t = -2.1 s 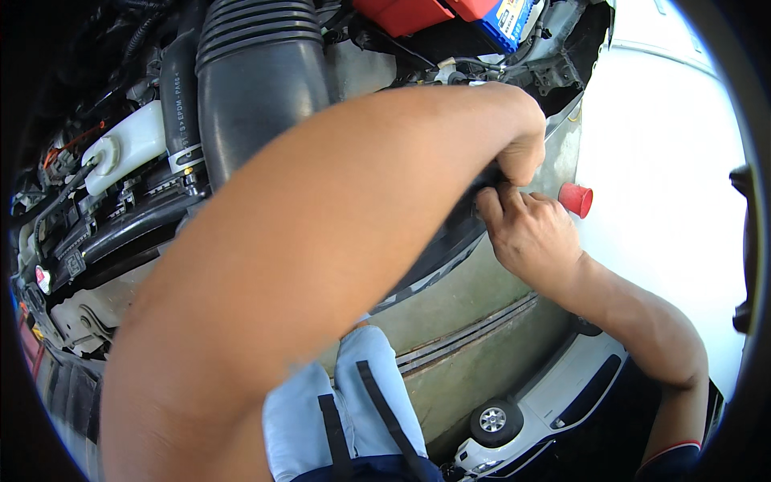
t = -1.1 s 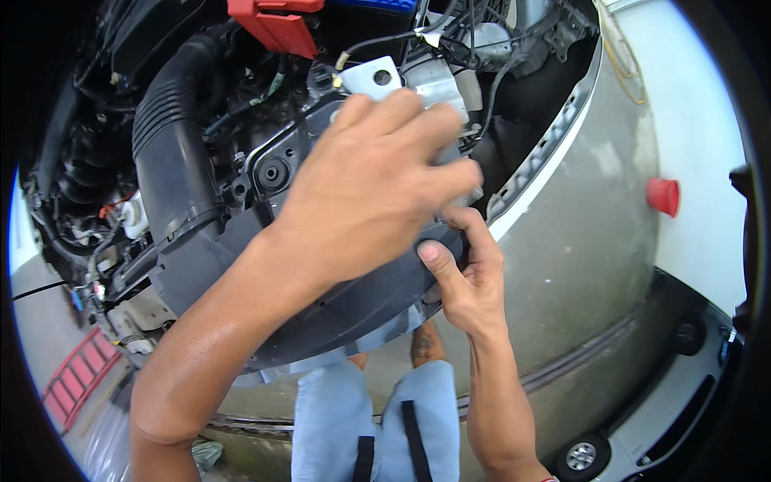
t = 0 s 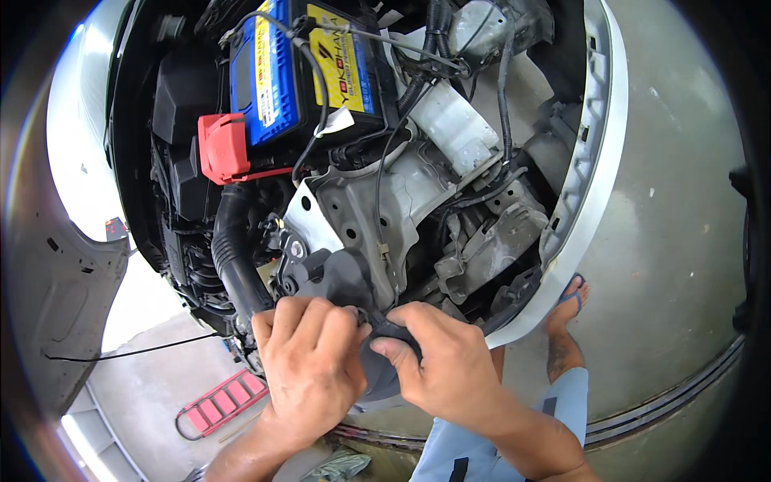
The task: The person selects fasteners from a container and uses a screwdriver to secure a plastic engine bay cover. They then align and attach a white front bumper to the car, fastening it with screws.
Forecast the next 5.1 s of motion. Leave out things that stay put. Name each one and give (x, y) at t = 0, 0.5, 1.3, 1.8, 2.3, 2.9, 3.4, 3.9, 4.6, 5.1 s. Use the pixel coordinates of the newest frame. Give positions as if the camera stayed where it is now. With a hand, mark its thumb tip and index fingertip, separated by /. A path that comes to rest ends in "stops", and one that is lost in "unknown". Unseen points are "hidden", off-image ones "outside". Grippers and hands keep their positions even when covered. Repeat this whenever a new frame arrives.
dark gray plastic engine bay cover: (367, 331) (363, 347) (325, 357) (321, 355) (319, 350) (320, 348) (318, 352) (322, 349) (367, 346) (337, 397)
left hand: (352, 330)/(348, 318) (323, 349)/(326, 332) (316, 362)/(307, 344) (334, 333)/(318, 341) (318, 346)/(309, 348) (325, 344)/(313, 336) (315, 360)/(313, 356) (316, 362)/(317, 345) (345, 325)/(298, 336) (370, 294)/(326, 307)
right hand: (379, 343)/(396, 323) (390, 381)/(394, 334) (412, 382)/(398, 339) (412, 373)/(401, 339) (411, 368)/(400, 338) (410, 369)/(400, 340) (408, 369)/(398, 340) (408, 368)/(400, 341) (407, 351)/(403, 324) (414, 323)/(416, 295)

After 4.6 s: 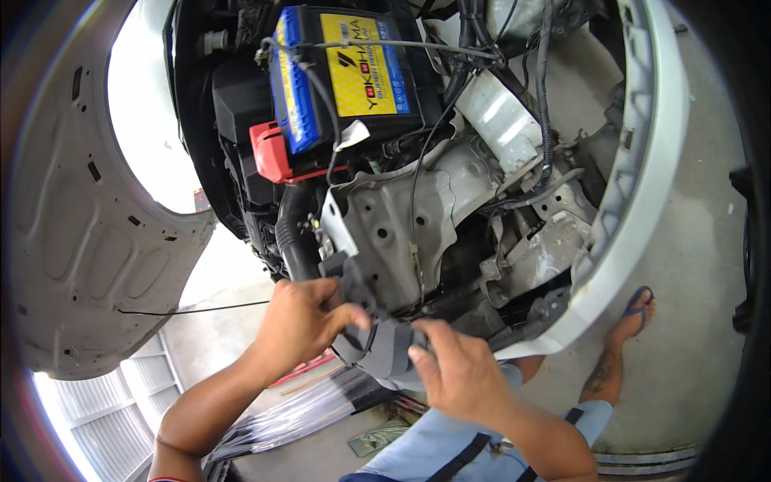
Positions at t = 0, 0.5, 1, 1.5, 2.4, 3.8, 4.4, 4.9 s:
white front bumper: (626, 247) (626, 247) (626, 247) (626, 247) (626, 247) (578, 131) (608, 162) (626, 188)
left hand: (370, 316)/(329, 319) (395, 293)/(360, 297) (393, 284)/(376, 293) (404, 273)/(383, 284) (654, 14)/(554, 6) outside/(507, 20) outside/(537, 62) unknown
right hand: (412, 352)/(417, 326) (427, 326)/(438, 299) (432, 320)/(447, 298) (435, 336)/(467, 297) unknown

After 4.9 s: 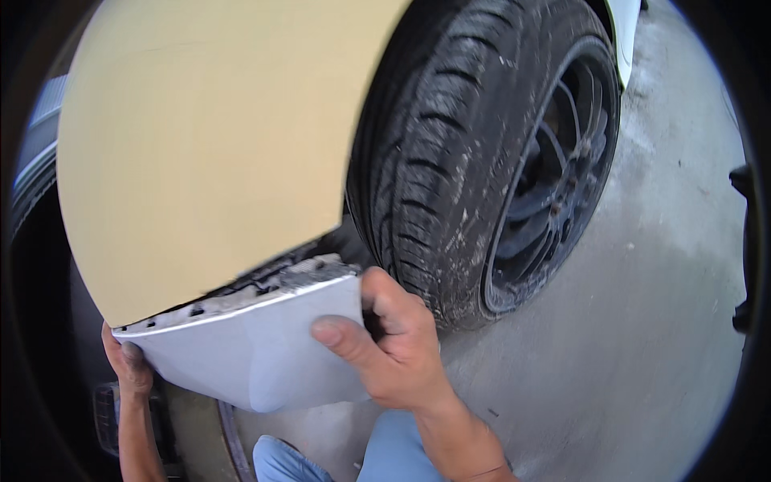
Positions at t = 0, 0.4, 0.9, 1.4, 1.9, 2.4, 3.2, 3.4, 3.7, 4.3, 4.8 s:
white front bumper: (247, 349) (234, 349) (254, 352) (242, 353) (227, 353) (228, 364) (158, 406) (173, 410) (193, 398) (190, 376) (197, 377)
left hand: (126, 348)/(127, 299) (118, 350)/(118, 302) (147, 355)/(132, 301) (137, 337)/(152, 294) (129, 324)/(150, 287) (150, 326)/(165, 284) (151, 320)/(163, 292) (157, 319)/(166, 290) (184, 341)/(169, 296) (155, 328)/(172, 303) (153, 323)/(176, 301)
right hand: (310, 324)/(337, 319) (298, 328)/(333, 321) (329, 260)/(338, 283) (325, 237)/(328, 239) (270, 259)/(334, 184) (307, 255)/(361, 183) (68, 395)/(126, 379) (84, 383)/(145, 358) (117, 435)/(206, 361) unknown

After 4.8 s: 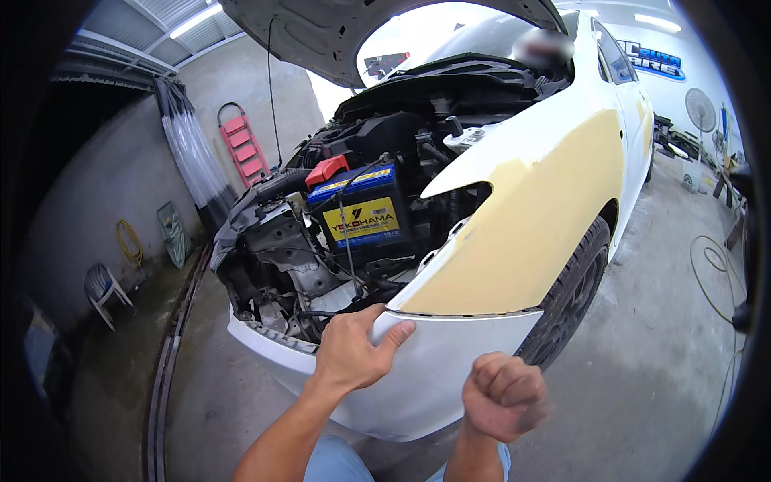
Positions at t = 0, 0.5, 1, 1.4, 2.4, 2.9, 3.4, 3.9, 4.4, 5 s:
white front bumper: (416, 374) (415, 374) (424, 365) (417, 371) (358, 374) (304, 359) (423, 380) (411, 374) (432, 372) (453, 367)
left hand: (411, 325)/(392, 317) (413, 324)/(391, 316) (414, 330)/(386, 319) (419, 340)/(388, 323) (357, 403)/(340, 374) (419, 339)/(410, 305) (382, 310)/(385, 294) (379, 306)/(377, 289) (443, 324)/(401, 294) (451, 315)/(401, 284)
right hand: (553, 420)/(516, 415) (529, 425)/(484, 414) (475, 337)/(502, 317) (489, 338)/(511, 317) (428, 285)/(458, 279) (414, 281)/(429, 285) (369, 284)/(400, 283) (360, 273)/(392, 277) (519, 307)/(541, 297) (517, 309)/(512, 285)

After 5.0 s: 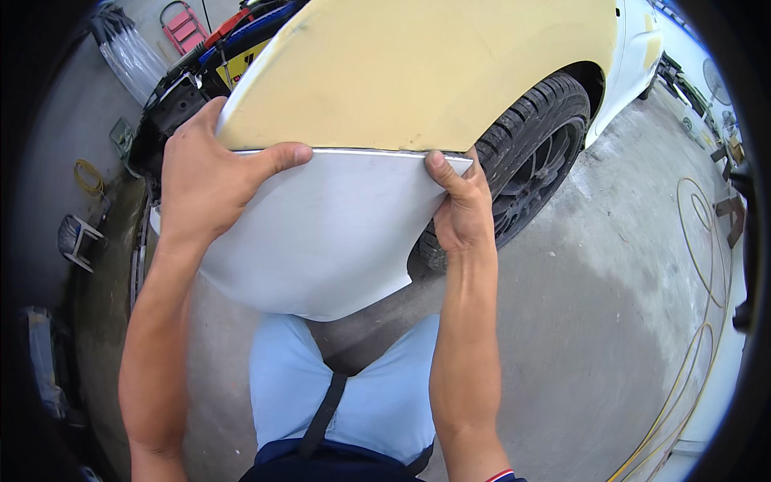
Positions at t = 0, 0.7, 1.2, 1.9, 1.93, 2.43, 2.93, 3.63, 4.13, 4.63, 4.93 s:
white front bumper: (331, 229) (324, 238) (310, 226) (328, 226) (328, 229) (324, 225) (330, 219) (335, 223) (324, 237) (341, 224) (339, 210)
left hand: (309, 152)/(253, 121) (310, 155)/(246, 120) (309, 152)/(261, 119) (317, 165)/(246, 140) (317, 164)/(247, 138) (315, 157)/(257, 120) (312, 156)/(259, 111) (322, 156)/(252, 126) (312, 158)/(249, 116) (292, 169)/(254, 100) (287, 169)/(249, 94)
right hand: (428, 153)/(439, 128) (553, 284)/(459, 248) (458, 220)/(431, 232) (507, 445)/(469, 411) (507, 428)/(473, 396) (467, 147)/(455, 157) (457, 153)/(430, 154) (445, 154)/(435, 133) (449, 145)/(429, 141) (447, 165)/(423, 160) (449, 167)/(422, 157)

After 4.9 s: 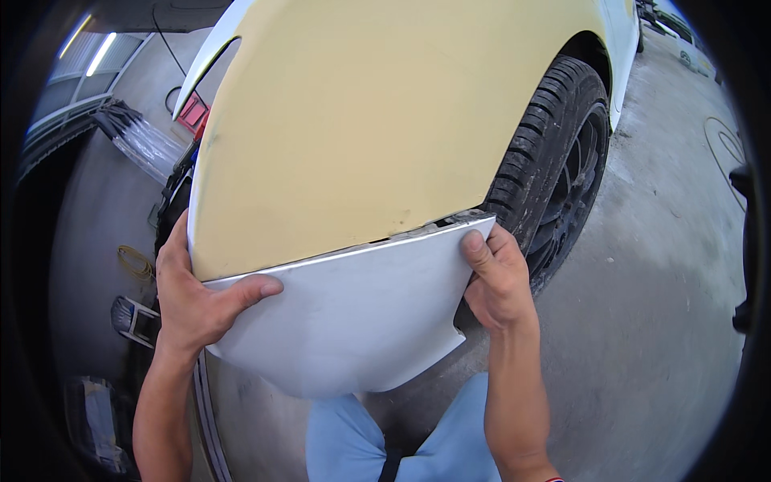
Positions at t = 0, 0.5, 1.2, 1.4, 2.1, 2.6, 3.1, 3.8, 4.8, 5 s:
white front bumper: (349, 313) (355, 319) (362, 298) (358, 300) (355, 295) (351, 290) (326, 289) (320, 291) (260, 338) (252, 344)
left hand: (280, 282)/(227, 202) (273, 262)/(228, 203) (252, 255)/(198, 201) (259, 263)/(209, 206) (266, 271)/(217, 212) (212, 273)/(165, 214) (203, 284)/(155, 223) (197, 268)/(152, 210) unknown
right hand: (468, 229)/(437, 220) (452, 221)/(433, 213) (448, 206)/(427, 208) (454, 215)/(441, 208) (453, 223)/(442, 212) (430, 236)/(419, 222) (441, 260)/(401, 235) (406, 205)/(377, 185) (517, 473)/(533, 461) (512, 467)/(521, 461)

